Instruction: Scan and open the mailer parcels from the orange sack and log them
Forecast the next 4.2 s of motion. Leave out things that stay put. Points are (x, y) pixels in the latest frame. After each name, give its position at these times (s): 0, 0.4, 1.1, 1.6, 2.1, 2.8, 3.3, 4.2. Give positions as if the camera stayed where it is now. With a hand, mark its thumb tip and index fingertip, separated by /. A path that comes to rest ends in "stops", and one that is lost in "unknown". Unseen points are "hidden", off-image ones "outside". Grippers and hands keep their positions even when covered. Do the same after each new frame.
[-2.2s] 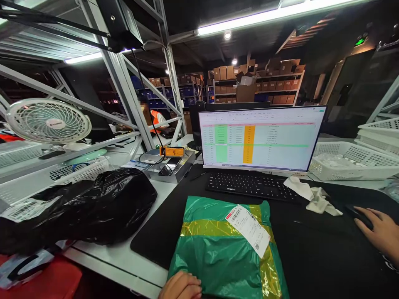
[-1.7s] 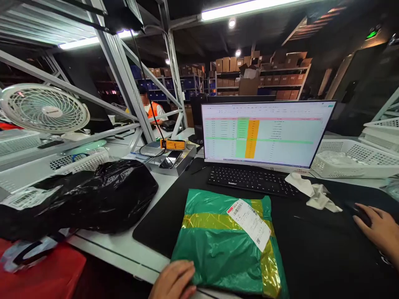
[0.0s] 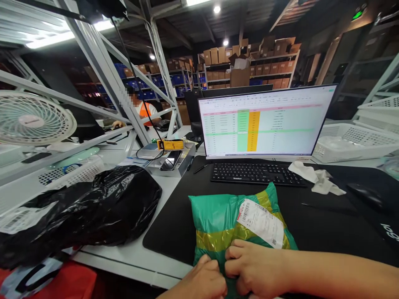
green mailer with yellow tape: (237, 233) (237, 232) (234, 225) (241, 238) (249, 229) (243, 234) (250, 215) (258, 244)
cream and white garment bag: hidden hidden hidden (231, 277) (231, 277) (205, 288) (212, 235) (329, 258)
left hand: outside/(219, 298) outside outside outside (188, 265)/(186, 276) outside (206, 291)/outside (209, 205)/(214, 209)
right hand: outside/(247, 297) outside/(264, 275) outside/(222, 276) (257, 296)/(268, 275) (288, 246)/(299, 248) (214, 288)/(199, 266) (224, 235)/(220, 242) (375, 280)/(346, 229)

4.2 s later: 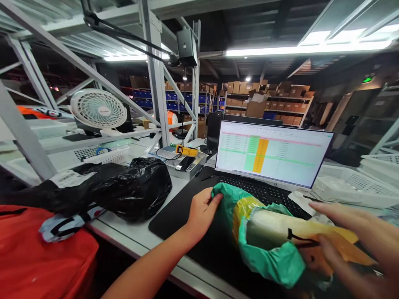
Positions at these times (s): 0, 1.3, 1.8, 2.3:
green mailer with yellow tape: (252, 228) (276, 187) (190, 218) (229, 293)
cream and white garment bag: (299, 237) (365, 197) (293, 218) (248, 232)
left hand: (221, 194)/(222, 201) (211, 187)/(224, 194) (166, 198)/(167, 203) (201, 216)/(192, 188)
right hand: (321, 245)/(309, 214) (368, 197)/(374, 219) unknown

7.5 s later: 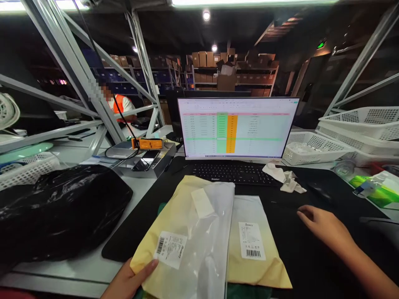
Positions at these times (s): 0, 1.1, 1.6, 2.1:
cream and white garment bag: (254, 243) (257, 239) (259, 236) (261, 233)
left hand: (162, 253)/(163, 249) (155, 260)/(154, 244) (149, 269)/(158, 249) (154, 285)/(166, 252)
right hand: (299, 211)/(298, 212) (257, 226)/(255, 226) unknown

